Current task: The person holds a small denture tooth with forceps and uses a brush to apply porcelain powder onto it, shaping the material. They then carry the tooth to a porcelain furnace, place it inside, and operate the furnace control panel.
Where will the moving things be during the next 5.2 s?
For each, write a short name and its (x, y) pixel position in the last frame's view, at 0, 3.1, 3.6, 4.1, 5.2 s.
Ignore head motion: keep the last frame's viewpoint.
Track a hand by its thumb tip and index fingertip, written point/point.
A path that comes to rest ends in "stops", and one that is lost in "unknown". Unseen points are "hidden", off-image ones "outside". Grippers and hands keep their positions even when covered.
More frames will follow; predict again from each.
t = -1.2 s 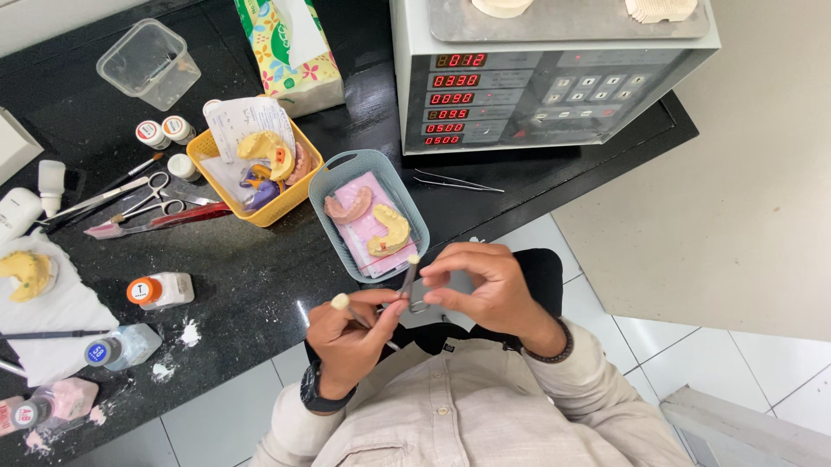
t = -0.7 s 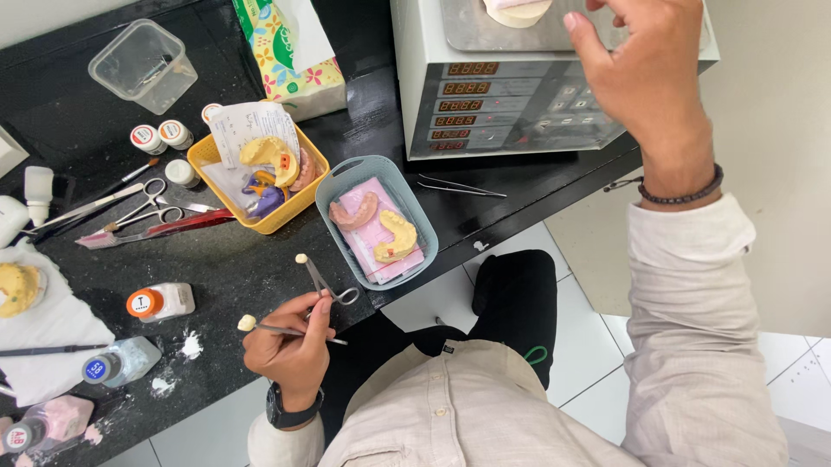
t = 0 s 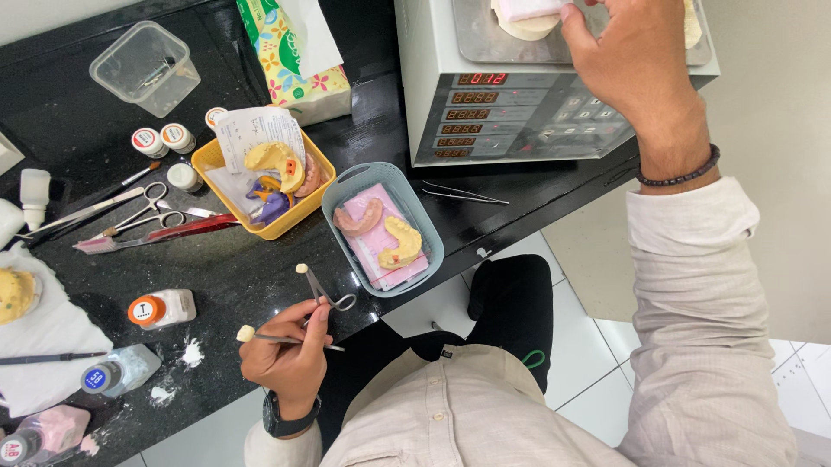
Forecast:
steel locking forceps with larger tooth: (291, 341) (331, 312) (335, 313) (346, 311) (358, 301)
steel locking forceps with smaller tooth: (322, 292) (366, 273) (369, 274) (378, 273) (387, 262)
left hand: (317, 304)/(309, 332) (360, 294)/(348, 319) (364, 295)/(354, 319) (374, 294)/(363, 318) (385, 284)/(377, 304)

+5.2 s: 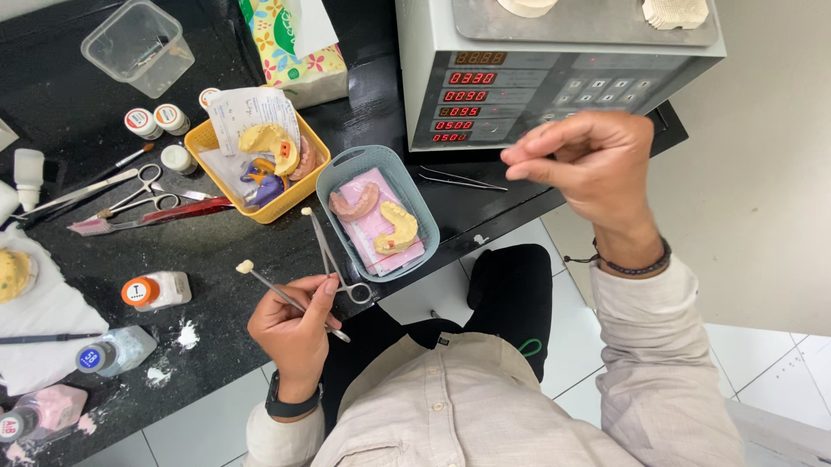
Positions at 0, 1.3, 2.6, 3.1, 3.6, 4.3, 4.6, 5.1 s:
steel locking forceps with larger tooth: (293, 302) (346, 291) (244, 328) (238, 319) (262, 311) (382, 287) (391, 299) (385, 298)
steel locking forceps with smaller tooth: (330, 259) (385, 256) (276, 277) (271, 271) (302, 266) (426, 255) (437, 272) (430, 267)
left hand: (326, 283)/(315, 306) (377, 273)/(365, 296) (275, 297)/(268, 325) (268, 290)/(260, 316) (302, 283)/(293, 310) (414, 273)/(395, 294) (421, 285)/(399, 303) (415, 291)/(399, 278)
right hand: (521, 161)/(534, 146) (497, 278)/(476, 273) (456, 299)/(436, 285) (414, 218)/(417, 198) (704, 105)/(707, 92) (436, 296)/(423, 272) (428, 317)/(426, 280) (424, 313)/(409, 267)

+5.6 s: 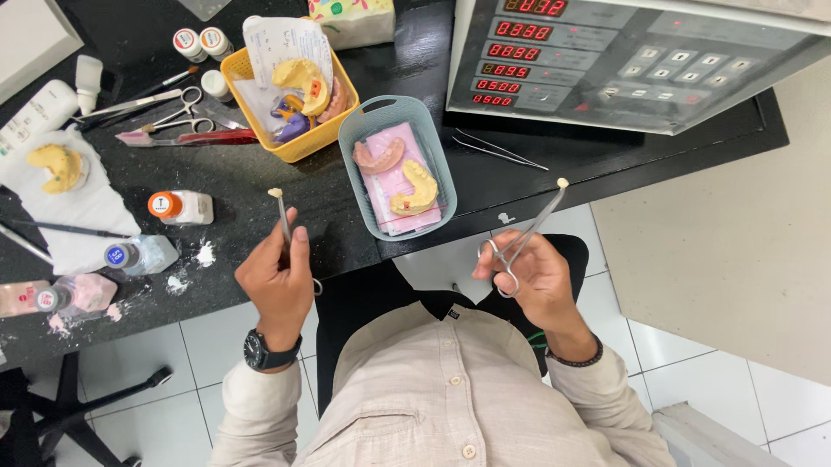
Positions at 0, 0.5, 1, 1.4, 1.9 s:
steel locking forceps with larger tooth: (288, 237) (301, 210) (336, 196) (333, 196) (328, 199)
steel locking forceps with smaller tooth: (523, 240) (533, 225) (535, 231) (527, 231) (526, 229)
left hand: (302, 229)/(292, 209) (315, 214)/(309, 188) (346, 204)/(344, 178) (348, 205)/(341, 171) (323, 217)/(309, 168)

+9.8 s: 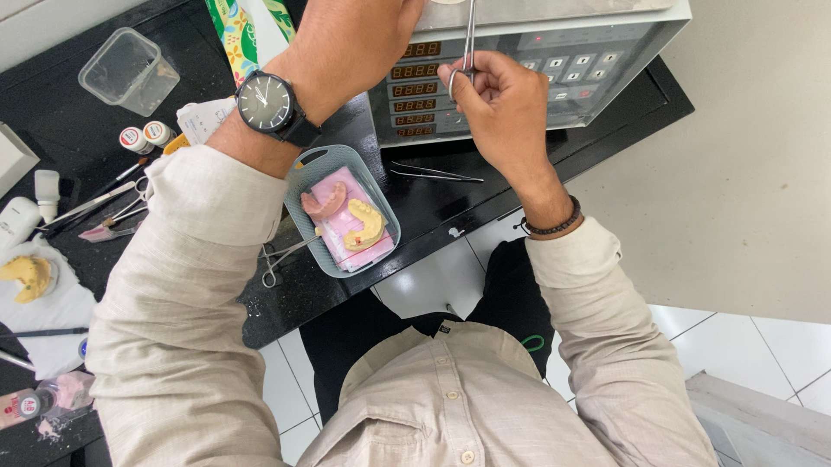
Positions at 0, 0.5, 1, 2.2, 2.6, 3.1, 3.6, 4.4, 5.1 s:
steel locking forceps with smaller tooth: (469, 42) (506, 64) (521, 85) (364, 230) (395, 241) (434, 249) (433, 251) (429, 259) (418, 263)
curved steel tweezers: (436, 173) (436, 173) (436, 173) (427, 166) (491, 131) (537, 5) outside (528, 11) (522, 18)
right hand: (446, 70)/(451, 70) (478, 105)/(483, 102) (490, 136)/(495, 118) (448, 175)/(446, 154) (517, 148)/(511, 139) (572, 7)/(569, 28) outside/(561, 12) (548, 20)/(554, 44) (538, 32)/(539, 54)

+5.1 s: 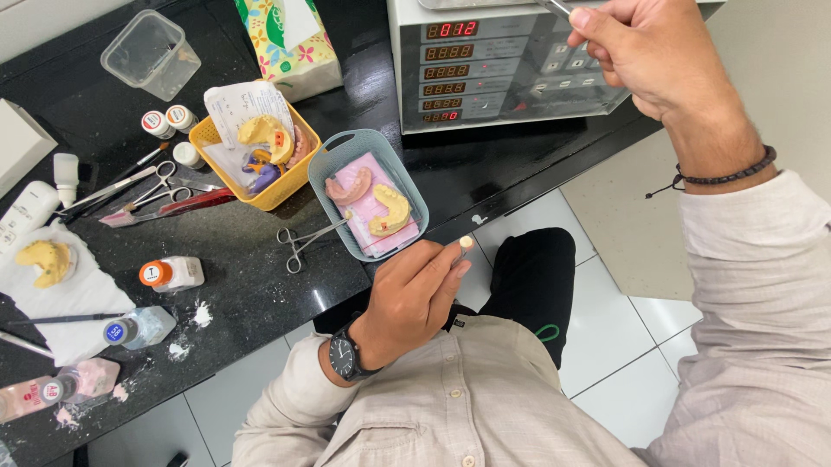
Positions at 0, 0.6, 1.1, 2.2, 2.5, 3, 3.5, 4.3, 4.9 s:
steel locking forceps with smaller tooth: (458, 254) (456, 255) (453, 254) (385, 275) (373, 278) (350, 274) (299, 289) (202, 334) (197, 339)
curved steel tweezers: (558, 6) (552, 11) (547, 14) (513, 151) (510, 173) (488, 195) (485, 200) (380, 273) (377, 290)
round firing tray with white pad: hidden hidden hidden (447, 114) (454, 140) (440, 165) (427, 171) (317, 266) (319, 283)
left hand: (464, 265)/(461, 243) (460, 266)/(459, 242) (457, 263)/(456, 241) (393, 275)/(389, 260) (381, 274)/(376, 261) (359, 271)/(354, 257) (308, 281)/(303, 270) (217, 321)/(214, 306) (212, 326)/(207, 312)
right hand: (578, 20)/(577, 43) (578, 24)/(575, 45) (573, 24)/(570, 47) (549, 162)/(545, 171) (536, 184)/(534, 190) (506, 205)/(506, 210) (510, 210)/(510, 213) (405, 278)/(411, 277) (392, 296)/(396, 295)

